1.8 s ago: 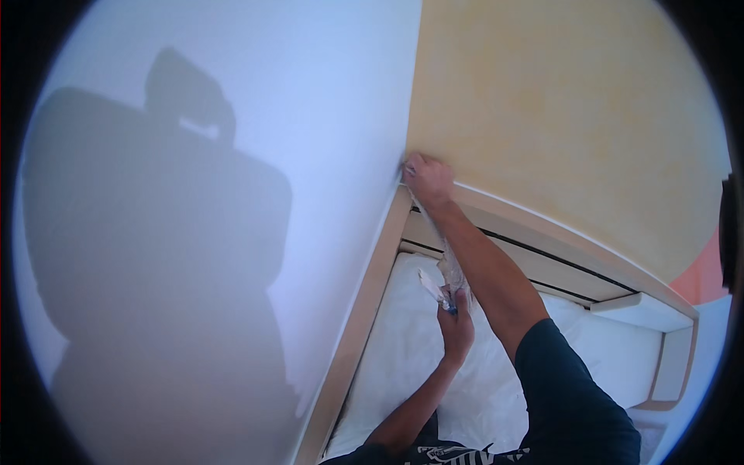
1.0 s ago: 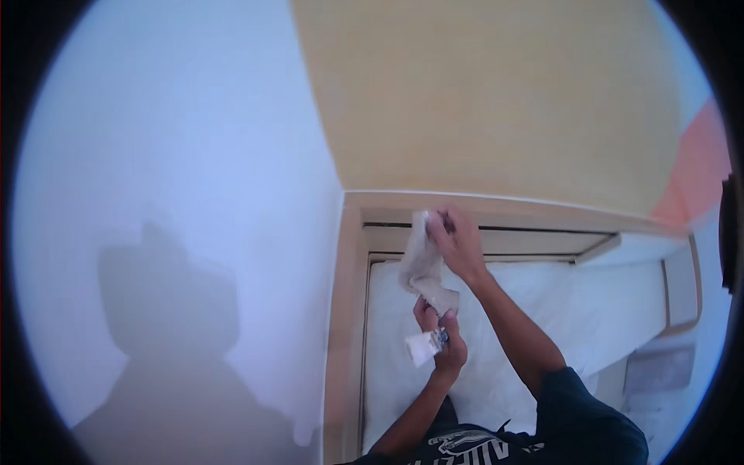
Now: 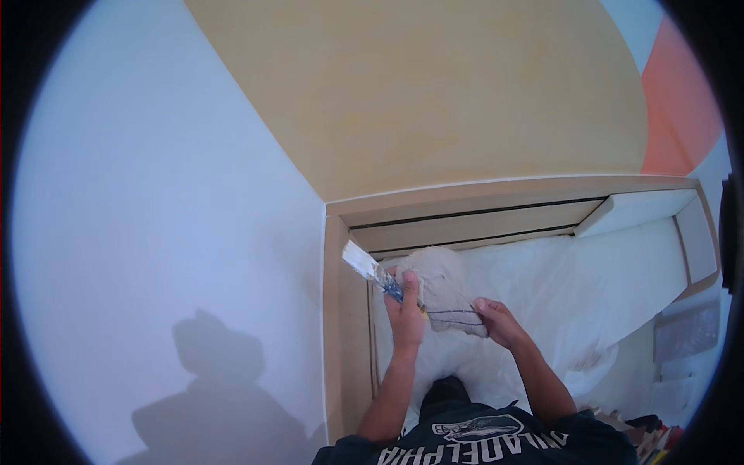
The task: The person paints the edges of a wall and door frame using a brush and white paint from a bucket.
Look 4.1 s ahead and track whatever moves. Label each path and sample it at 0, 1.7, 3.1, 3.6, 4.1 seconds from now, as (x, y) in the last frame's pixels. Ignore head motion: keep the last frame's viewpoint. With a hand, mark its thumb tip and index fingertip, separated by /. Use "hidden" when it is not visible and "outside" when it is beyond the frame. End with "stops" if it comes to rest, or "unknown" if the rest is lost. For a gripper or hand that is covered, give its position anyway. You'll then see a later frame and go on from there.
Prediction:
paintbrush with blue and yellow handle: (386, 281) (363, 287) (430, 303) (396, 263) (326, 254)
white cloth rag: (444, 291) (360, 237) hidden (349, 297) hidden
left hand: (406, 274)/(402, 267) (376, 280)/(366, 267) (456, 319)/(444, 321) (355, 293)/(345, 290) (353, 288)/(344, 285)
right hand: (476, 304)/(466, 304) (327, 207)/(331, 207) (448, 332)/(449, 313) (416, 277)/(417, 263) (318, 256)/(322, 239)

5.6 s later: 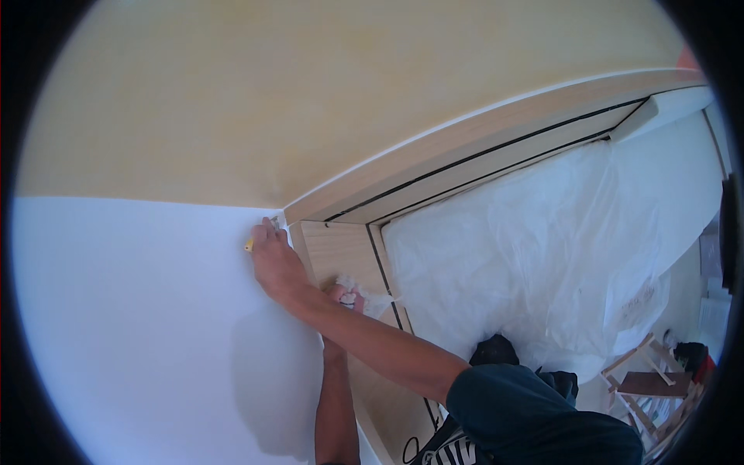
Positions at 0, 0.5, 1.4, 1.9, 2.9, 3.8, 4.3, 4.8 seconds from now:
paintbrush with blue and yellow handle: (265, 231) (268, 232) (280, 267) (274, 246) (274, 239) (251, 236) (243, 236) (286, 259)
right hand: (263, 251)/(263, 232) (261, 258)/(262, 242) (264, 285)/(273, 268) (245, 268)/(265, 253) (247, 258)/(266, 246) (229, 235)/(258, 231) (231, 233)/(259, 229) (272, 256)/(284, 255)

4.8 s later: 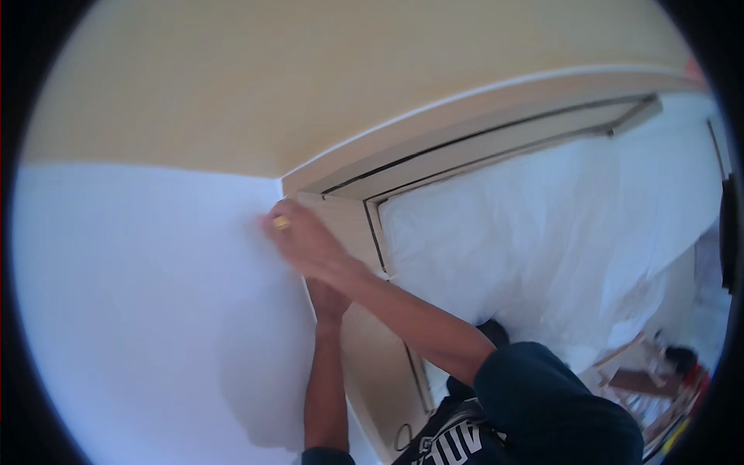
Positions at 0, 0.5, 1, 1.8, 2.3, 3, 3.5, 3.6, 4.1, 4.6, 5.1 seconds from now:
paintbrush with blue and yellow handle: (281, 222) (283, 201) (255, 188) (253, 204) (257, 219) (262, 226) (369, 219) (335, 219) (262, 216) (278, 241) (282, 266)
white cloth rag: (354, 265) (358, 264) (357, 260) (355, 261) (354, 262) (354, 261) (358, 255) (360, 253) (358, 251) (411, 308) (452, 337)
left hand: (353, 268)/(345, 263) (365, 264)/(356, 263) (361, 259)/(351, 258) (361, 258)/(350, 258) (359, 260)/(350, 257) (359, 259)/(348, 257) (362, 256)/(353, 251) (364, 254)/(354, 250) (364, 252)/(354, 250) (416, 300)/(406, 307) (461, 332)/(449, 338)
right hand: (266, 219)/(279, 218) (277, 209)/(285, 193) (253, 200)/(253, 180) (245, 204)/(251, 192) (249, 221)/(257, 209) (257, 239)/(259, 218) (364, 206)/(376, 196) (336, 206)/(350, 195) (254, 213)/(255, 203) (253, 239)/(253, 219) (263, 266)/(264, 247)

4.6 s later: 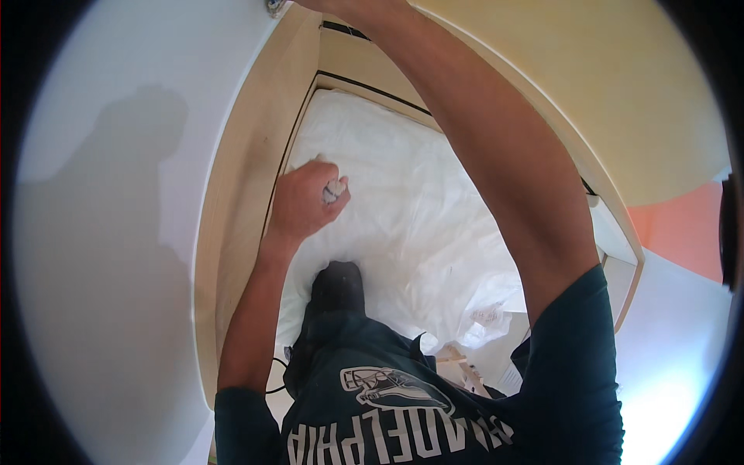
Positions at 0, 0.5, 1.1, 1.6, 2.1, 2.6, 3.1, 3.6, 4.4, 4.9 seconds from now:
paintbrush with blue and yellow handle: (276, 5) (258, 26) (290, 3) (228, 50) (259, 141) (351, 102) (319, 18) outside stops
white cloth rag: (332, 189) (347, 252) (335, 261) (340, 264) (337, 265) (329, 262) (314, 265) (311, 267) (319, 266) (321, 266)
left hand: (344, 183)/(328, 185) (359, 251)/(344, 252) (349, 260)/(333, 262) (352, 263)/(335, 265) (356, 260)/(340, 266) (346, 257)/(331, 264) (327, 260)/(315, 268) (323, 260)/(315, 267) (329, 260)/(322, 268) (332, 258)/(324, 266)
right hand: outside (246, 4)/outside outside (212, 53)/(231, 30) (265, 148)/(282, 122) (357, 129)/(355, 104) (328, 27)/(322, 13) (330, 14)/(323, 9) (331, 13)/(326, 3) (330, 10)/(326, 2)

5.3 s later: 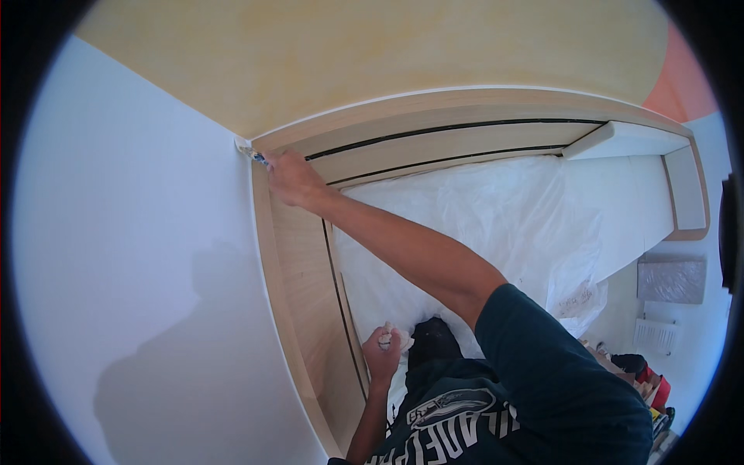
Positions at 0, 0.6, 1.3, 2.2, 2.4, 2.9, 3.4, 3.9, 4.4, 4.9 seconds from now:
paintbrush with blue and yellow handle: (260, 159) (262, 180) (332, 260) hidden hidden hidden hidden (383, 342) (392, 337) (394, 346)
white cloth rag: (388, 337) (391, 338) (371, 305) (393, 331) (393, 329) (399, 326) (395, 328) (392, 314) (414, 296) (371, 323)
left hand: (395, 331)/(391, 336) (395, 329)/(393, 336) (376, 308)/(366, 293) (405, 324)/(405, 316) (405, 325)/(405, 317) (411, 322)/(411, 316) (408, 323)/(407, 314) (390, 321)/(384, 303) (401, 317)/(395, 299) (404, 326)/(392, 311)
right hand: (271, 166)/(268, 158) (277, 186)/(269, 180) (357, 267)/(348, 260) (270, 145)/(263, 139) (267, 143)/(260, 138) (264, 142)/(258, 138) (280, 158)/(272, 155) (437, 310)/(431, 306) (428, 292)/(421, 285) (301, 154)/(296, 149)

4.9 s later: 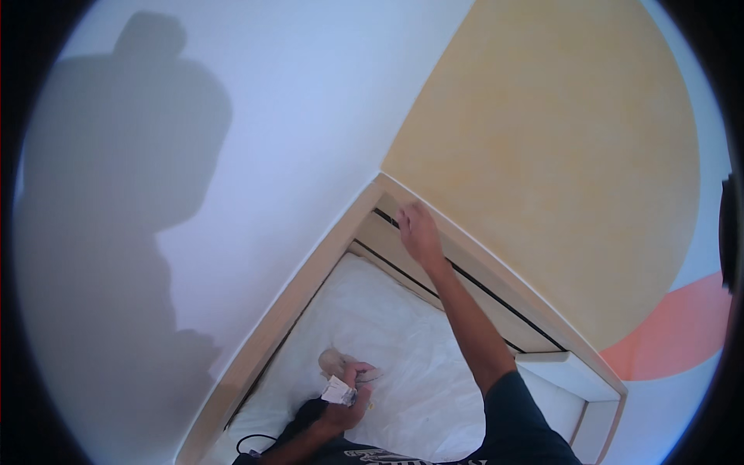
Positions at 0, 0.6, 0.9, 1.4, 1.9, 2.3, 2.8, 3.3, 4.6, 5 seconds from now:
paintbrush with blue and yellow handle: (348, 396) (345, 400) (344, 400) (346, 400) (346, 400) (342, 399) (356, 395) (348, 390) (336, 390) (396, 422)
white cloth rag: (343, 367) (349, 376) (350, 375) (351, 374) (353, 374) (370, 367) (379, 381) (341, 371) (356, 376) (418, 418)
left hand: (369, 387)/(368, 370) (366, 392)/(364, 376) (365, 392)/(365, 376) (367, 393)/(367, 376) (366, 393)/(367, 376) (368, 389)/(367, 367) (380, 388)/(380, 368) (368, 385)/(367, 369) (360, 389)/(361, 369) (416, 429)/(426, 409)
right hand: (401, 218)/(399, 210) (386, 180)/(383, 173) (385, 178)/(382, 172) (383, 178)/(378, 172) (378, 186)/(373, 181) (377, 368)/(366, 352) (377, 385)/(374, 382) (408, 230)/(407, 229) (434, 266)/(436, 266) outside

